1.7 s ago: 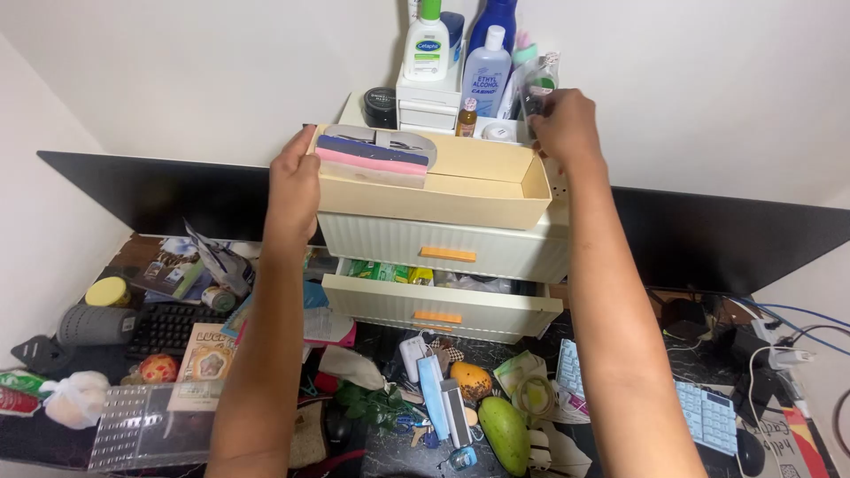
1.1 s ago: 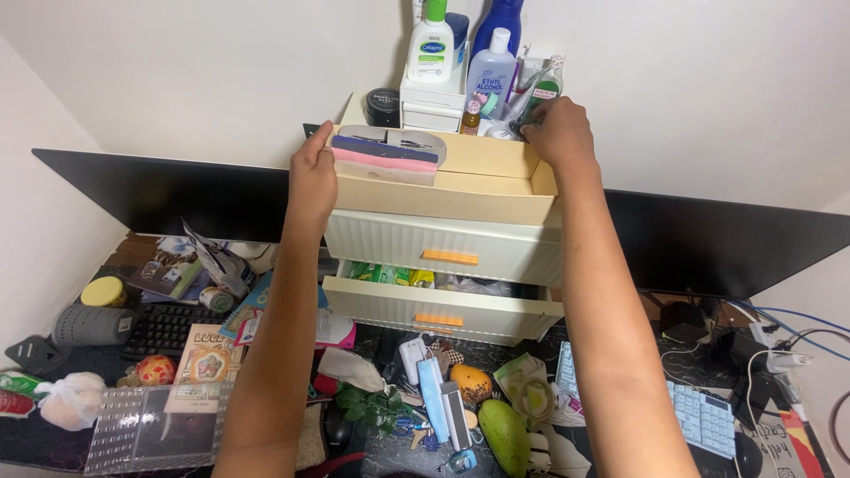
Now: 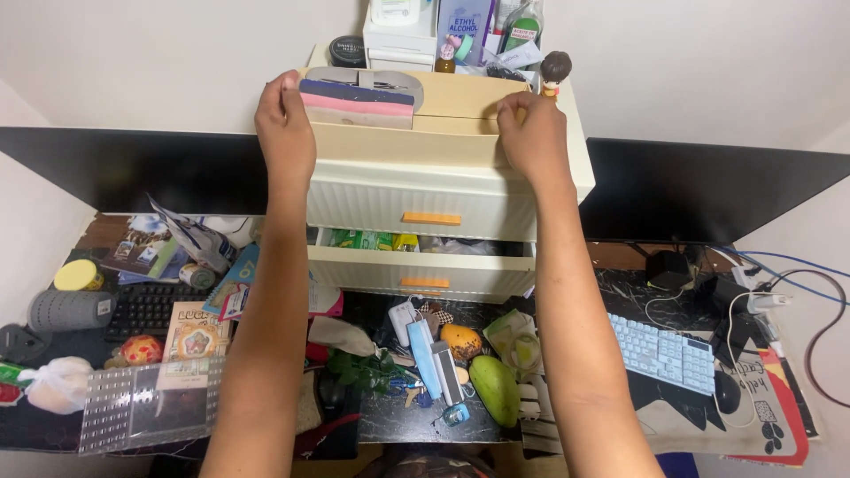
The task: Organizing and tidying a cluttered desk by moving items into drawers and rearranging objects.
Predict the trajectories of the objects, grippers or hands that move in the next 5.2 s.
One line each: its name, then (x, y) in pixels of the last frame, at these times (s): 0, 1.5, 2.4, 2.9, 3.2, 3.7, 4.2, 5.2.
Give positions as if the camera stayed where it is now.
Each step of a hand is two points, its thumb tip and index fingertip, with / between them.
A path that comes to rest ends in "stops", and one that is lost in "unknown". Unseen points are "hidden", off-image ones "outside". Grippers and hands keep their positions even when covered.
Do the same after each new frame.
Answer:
beige cardboard box: (414, 122) (446, 123) stops
green mango: (494, 389) (494, 389) (529, 394) (527, 387) (525, 385) (530, 387) (530, 378) (530, 378)
flat gray and white box: (446, 373) (446, 373) (446, 373) (446, 373) (446, 373) (446, 373) (472, 364) (488, 357)
left hand: (289, 82)/(297, 74) (577, 350)/(576, 338) (555, 398)/(527, 357) (558, 397)/(515, 355) (553, 395)/(514, 352) (550, 399)/(520, 359) (472, 376)/(461, 366) (345, 359)/(341, 352)
right hand: (502, 108)/(502, 110) (610, 334)/(600, 329) (563, 365)/(555, 362) (551, 371)/(544, 364) (543, 376)/(536, 360) (542, 369)/(536, 355) (499, 359)/(495, 350) (384, 341)/(381, 336)

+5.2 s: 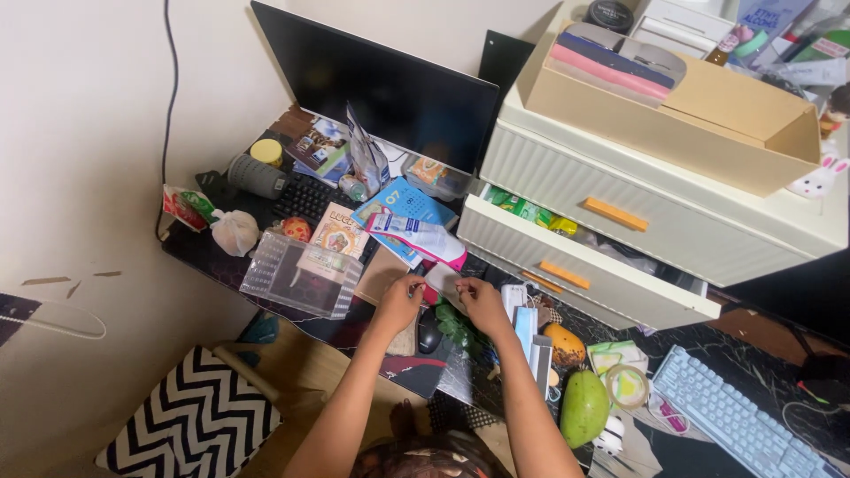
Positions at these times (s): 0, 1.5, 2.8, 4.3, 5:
gray mesh pen cup: (256, 177) (244, 159) (265, 150) (587, 362) (635, 365)
left hand: (423, 287)/(420, 280) (242, 167)/(231, 153) (254, 160)/(255, 153) (578, 400)/(596, 324) (634, 391)/(664, 334)
right hand: (461, 288)/(459, 284) (305, 165)/(311, 165) (303, 169)/(309, 163) (623, 377)/(628, 360) (681, 377)/(685, 360)

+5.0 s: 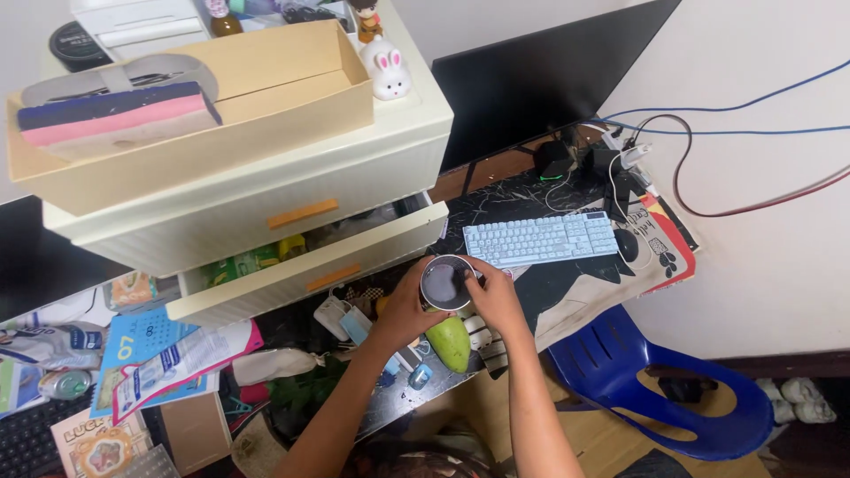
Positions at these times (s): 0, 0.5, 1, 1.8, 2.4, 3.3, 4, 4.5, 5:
gray mesh pen cup: (448, 283) (500, 290) (514, 302) (523, 302) stops
artificial red rose with leaves: (303, 390) (303, 390) (303, 390) (303, 390) (303, 390) (302, 366) (298, 378) (299, 373) (300, 369)
white feather pen: (276, 365) (276, 365) (276, 365) (276, 365) (276, 365) (281, 345) (273, 358) (291, 366) (291, 366)
left hand: (451, 317)/(433, 257) (510, 320)/(485, 267) (528, 328)/(502, 283) (445, 329)/(434, 319) (341, 365)/(334, 351) (333, 362)/(338, 376) (328, 367)/(325, 365) (331, 366)/(331, 371) (337, 360)/(341, 386)
right hand: (467, 274)/(461, 258) (518, 282)/(510, 268) (531, 291)/(520, 285) (478, 290)/(470, 281) (377, 335)/(369, 330) (343, 345)/(344, 338) (353, 333)/(348, 334) (352, 344)/(352, 334) (360, 356)/(354, 340)

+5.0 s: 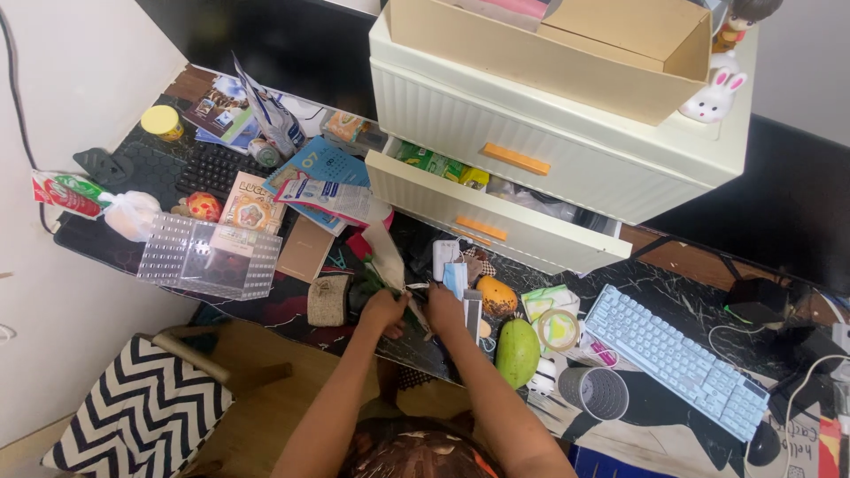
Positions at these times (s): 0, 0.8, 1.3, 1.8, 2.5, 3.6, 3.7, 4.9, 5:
artificial red rose with leaves: (380, 274) (358, 279) stops
black marker pen: (417, 297) (551, 300) (634, 380) (621, 403) (618, 401) hidden hidden hidden hidden
blue-handled scissors: (439, 347) (439, 347) (439, 347) (439, 347) (439, 347) (439, 347) (439, 347) (567, 327) (610, 347)
left hand: (409, 292)/(394, 313) (526, 323)/(525, 310) (608, 393)/(614, 379) (590, 394)/(606, 383) (598, 398)/(602, 383) (417, 301)/(420, 289) (409, 302)/(407, 300) (545, 315)/(541, 312) (573, 337)/(572, 332)
right hand: (425, 306)/(432, 291) (559, 306)/(553, 289) (642, 387)/(640, 374) (614, 408)/(623, 395) (623, 409)/(638, 393) (442, 303)/(438, 297) (433, 304)/(428, 297) (579, 317)/(583, 314) (625, 340)/(627, 337)

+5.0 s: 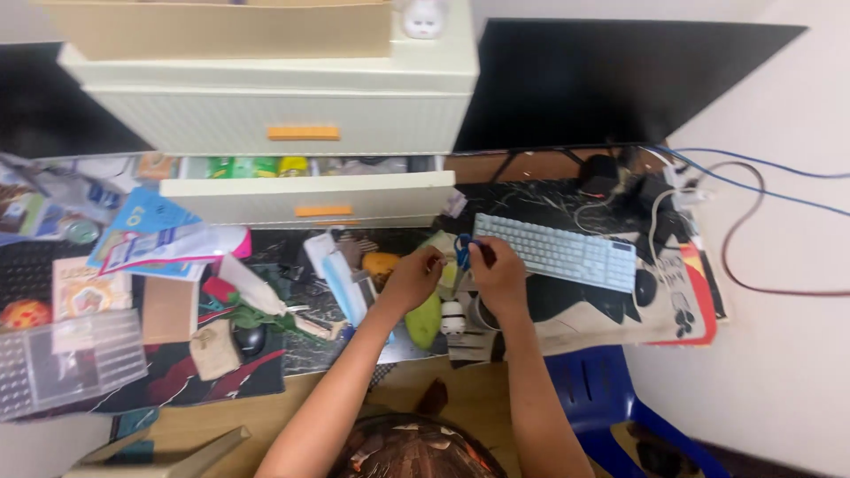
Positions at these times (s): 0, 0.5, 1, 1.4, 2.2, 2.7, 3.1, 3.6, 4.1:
blue-handled scissors: (461, 258) (497, 281) (492, 291) (496, 291) (505, 290) stops
black-handled scissors: hidden hidden hidden hidden hidden (283, 251) (296, 261) (381, 238) (500, 262)
left hand: (441, 265)/(441, 261) (479, 286)/(482, 279) (472, 294)/(478, 284) (476, 289)/(476, 283) (299, 284)/(301, 281) (274, 275)/(276, 270) (280, 271)/(281, 260) (374, 242)/(373, 232) (500, 270)/(498, 260)
right hand: (471, 246)/(476, 243) (506, 280)/(510, 273) (500, 287)/(504, 277) (495, 276)/(510, 261) (322, 275)/(324, 268) (306, 275)/(316, 265) (296, 269)/(306, 257) (373, 238)/(384, 222) (509, 261)/(514, 250)

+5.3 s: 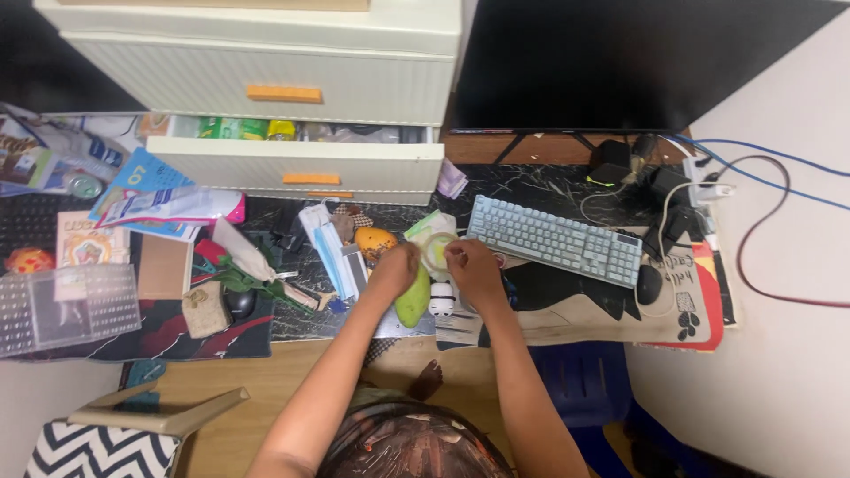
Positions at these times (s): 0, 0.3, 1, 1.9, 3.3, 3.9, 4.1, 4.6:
blue face mask: (331, 259) (331, 259) (299, 274) (302, 283) stops
flat gray and white box: (356, 271) (354, 262) (321, 266) (328, 277) stops
orange hairbrush: (376, 277) (376, 277) (353, 260) (347, 264) stops
small white and black panda figure: (442, 299) (442, 299) (442, 299) (442, 299) (442, 299) (435, 297) (434, 294) (437, 269)
left hand: (413, 258)/(415, 253) (363, 281)/(368, 267) (342, 284)/(345, 270) (438, 270)/(442, 254) (434, 282)/(436, 278) (422, 285)/(424, 282) (422, 284)/(424, 281) (426, 268)/(426, 257)
right hand: (446, 257)/(449, 251) (398, 267)/(395, 263) (366, 272)/(367, 279) (450, 252)/(443, 249) (441, 304)/(436, 282) (433, 319)/(441, 279) (432, 316)/(444, 278) (428, 289)/(446, 249)

